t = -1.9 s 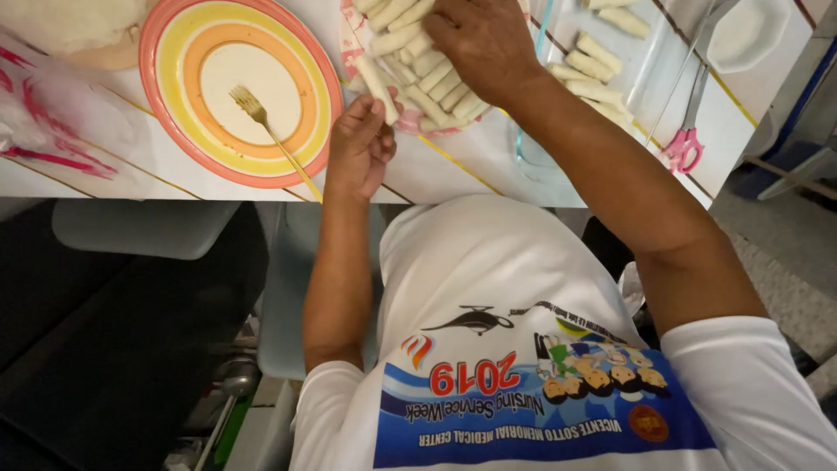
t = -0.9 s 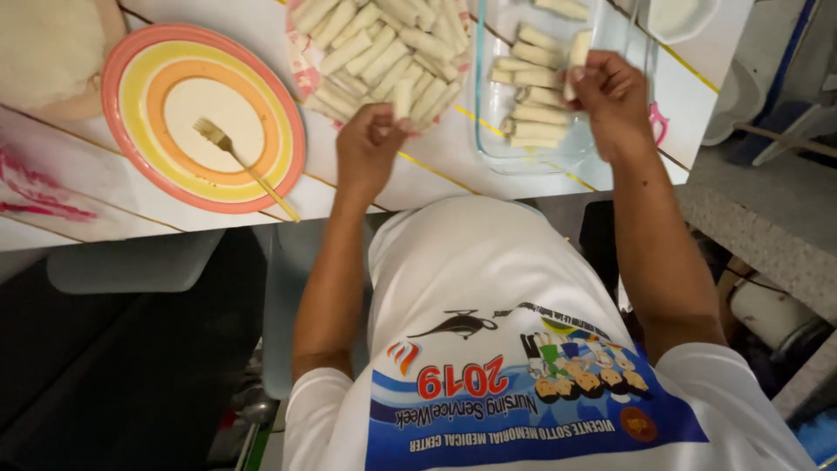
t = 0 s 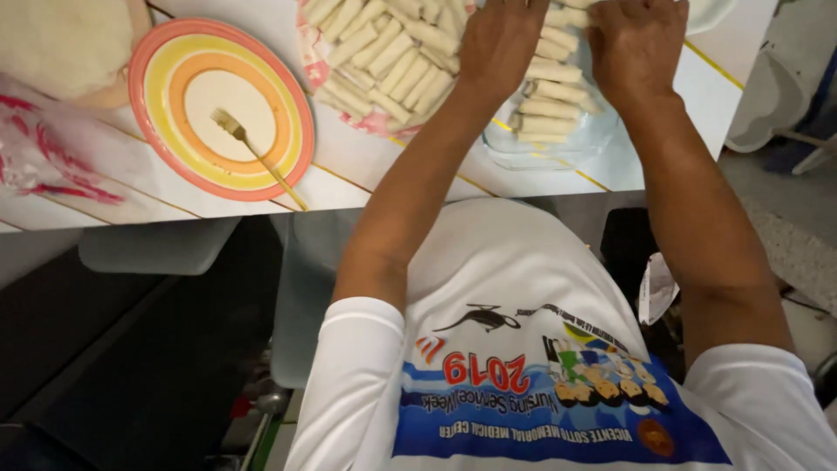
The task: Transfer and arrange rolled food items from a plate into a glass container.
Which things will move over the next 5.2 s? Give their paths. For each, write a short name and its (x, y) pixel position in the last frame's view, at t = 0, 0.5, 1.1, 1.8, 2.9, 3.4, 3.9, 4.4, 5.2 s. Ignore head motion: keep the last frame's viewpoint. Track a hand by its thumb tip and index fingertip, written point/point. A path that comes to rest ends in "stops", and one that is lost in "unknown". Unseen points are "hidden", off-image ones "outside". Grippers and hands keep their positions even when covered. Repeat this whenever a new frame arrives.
pale spring roll: (564, 17) (531, 4) stops
pale spring roll: hidden hidden hidden (310, 55) (311, 83) (420, 93) (513, 71) (556, 29) (562, 22)
pale spring roll: hidden hidden hidden hidden hidden (431, 86) (526, 69) hidden hidden
pale spring roll: hidden hidden hidden hidden hidden (387, 56) (387, 56) (394, 55) (401, 72)
left hand: (522, 15)/outside (470, 68)/(472, 43) (354, 71)/(337, 34) (315, 81)/(296, 54) (322, 105)/(310, 96) (434, 112)/(419, 95) (509, 140)/(507, 92) (386, 87)/(373, 60) (398, 88)/(387, 67)
right hand: (599, 29)/(600, 27) (593, 43)/(599, 14) (438, 66)/(427, 57) (372, 35)/(352, 31) (368, 64)/(383, 59) (427, 103)/(433, 102) (502, 91)/(509, 72) (562, 44)/(567, 16) (562, 43)/(570, 4)

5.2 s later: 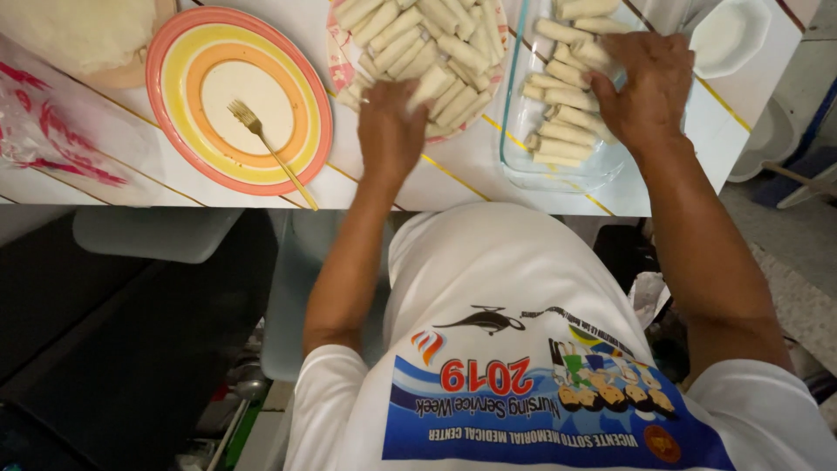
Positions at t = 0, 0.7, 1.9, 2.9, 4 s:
pale spring roll: (429, 86) (507, 140) (595, 70) (580, 79) (580, 79)
left hand: (425, 102)/(416, 81) (499, 156)/(500, 130) (337, 94)/(333, 69) (341, 67)/(346, 34) (360, 89)/(354, 53)
right hand: (590, 76)/(603, 41) (510, 150)/(506, 131) (601, 76)/(626, 50) (508, 117)/(515, 101) (512, 114)/(522, 99)

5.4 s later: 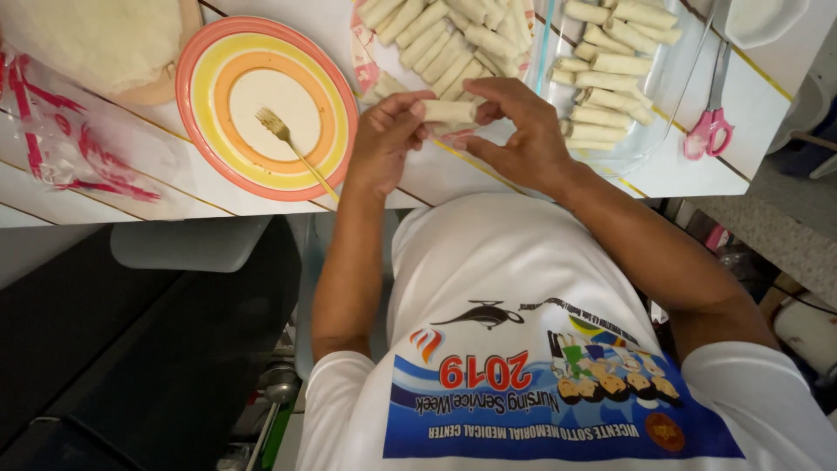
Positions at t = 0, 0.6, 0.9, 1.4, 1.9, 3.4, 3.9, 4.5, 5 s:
pale spring roll: (449, 111) (478, 107) (474, 120) (478, 123) (487, 120) hidden hidden hidden hidden
pale spring roll: hidden hidden hidden hidden hidden hidden hidden (440, 29) (469, 78)
left hand: (423, 105)/(432, 97) (460, 139)/(452, 90) (476, 136)/(469, 104) (474, 133)/(463, 121) (492, 144)/(474, 118) (411, 55)/(396, 21) (430, 48)/(426, 10) (433, 48)/(429, 12) (447, 95)/(450, 73)
right hand: (457, 139)/(468, 84) (497, 111)/(488, 108) (492, 119)/(482, 119) (474, 146)/(476, 107) (491, 135)/(488, 113) unknown

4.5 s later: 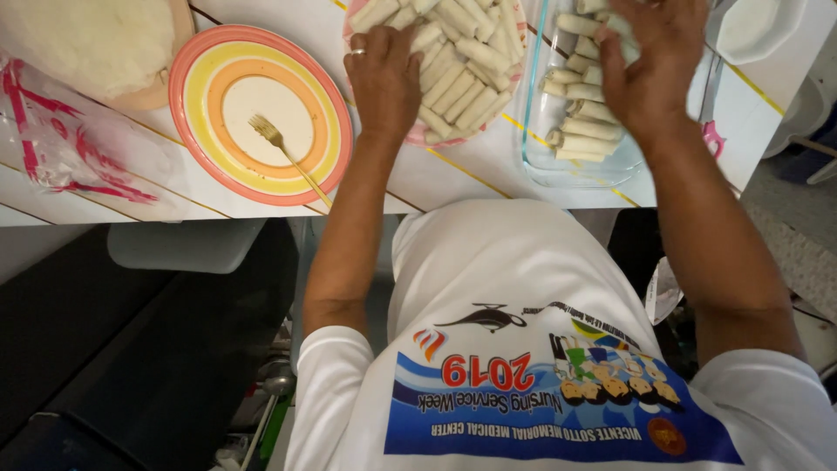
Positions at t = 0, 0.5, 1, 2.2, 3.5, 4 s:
pale spring roll: (424, 38) (451, 91) (473, 123) (627, 6) stops
pale spring roll: hidden hidden hidden (420, 47) (530, 120) (527, 123)
left hand: (417, 57)/(412, 22) (431, 105)/(434, 83) (468, 135)/(460, 110) (414, 69)/(406, 49) (391, 54)/(378, 31) (389, 48)/(380, 31)
right hand: (603, 27)/(608, 1) (463, 126)/(464, 81) (476, 132)/(475, 109) (625, 27)/(646, 1) (529, 126)/(531, 112) (527, 129)/(529, 114)

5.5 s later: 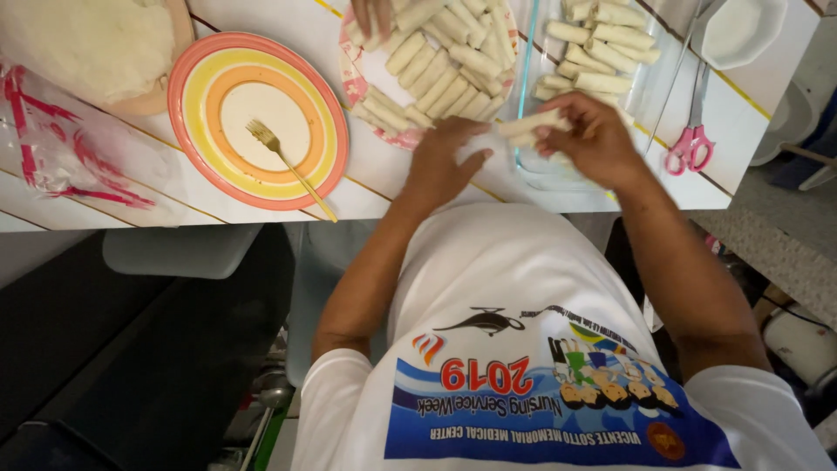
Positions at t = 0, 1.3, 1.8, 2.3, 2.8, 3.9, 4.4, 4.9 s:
pale spring roll: (528, 123) (614, 32) (605, 40) (631, 8) (631, 5) hidden hidden hidden
pale spring roll: (538, 136) (602, 57) (605, 63) (625, 33) (634, 22) stops
pale spring roll: hidden (418, 15) (395, 43) (424, 75) hidden hidden hidden hidden
pale spring roll: hidden hidden hidden (369, 21) (374, 33) (386, 50) stops
left hand: (488, 153)/(491, 128) (427, 27)/(409, 9) (398, 59)/(385, 43) (421, 92)/(413, 67) (372, 51)/(361, 32) (384, 71)/(373, 51) (393, 60)/(359, 28) (368, 34)/(358, 13)
right hand: (541, 131)/(540, 107) (626, 38)/(633, 23) (617, 51)/(627, 35) (650, 15)/(658, 3) (642, 29)/(662, 2) (563, 99)/(571, 75) stops

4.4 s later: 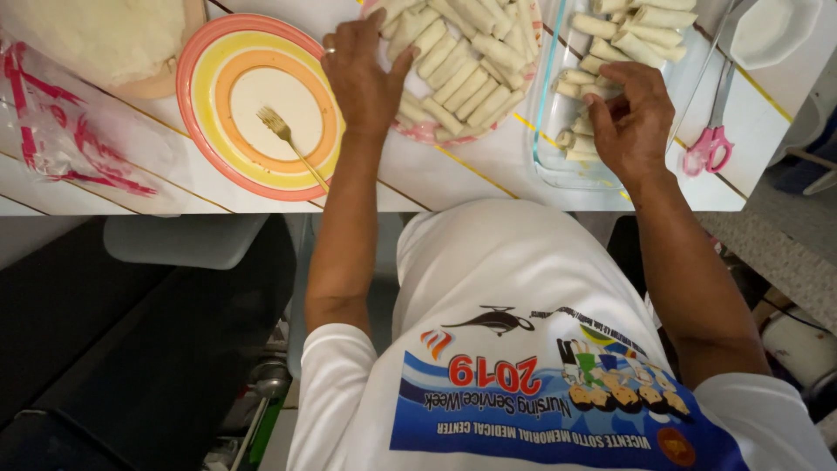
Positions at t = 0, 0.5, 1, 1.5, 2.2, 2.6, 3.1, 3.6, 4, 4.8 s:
pale spring roll: (396, 9) (396, 5) (394, 11) (349, 3) (379, 15) (390, 23) stops
pale spring roll: hidden hidden hidden hidden hidden hidden hidden hidden outside (365, 3)
left hand: (414, 49)/(381, 14) (389, 21)/outside (388, 33)/(378, 8) (341, 23)/(334, 4) (371, 36)/(363, 18) (387, 52)/(375, 29) (354, 54)/(375, 18) (362, 16)/(367, 10) (386, 10)/(378, 7) (361, 2)/outside

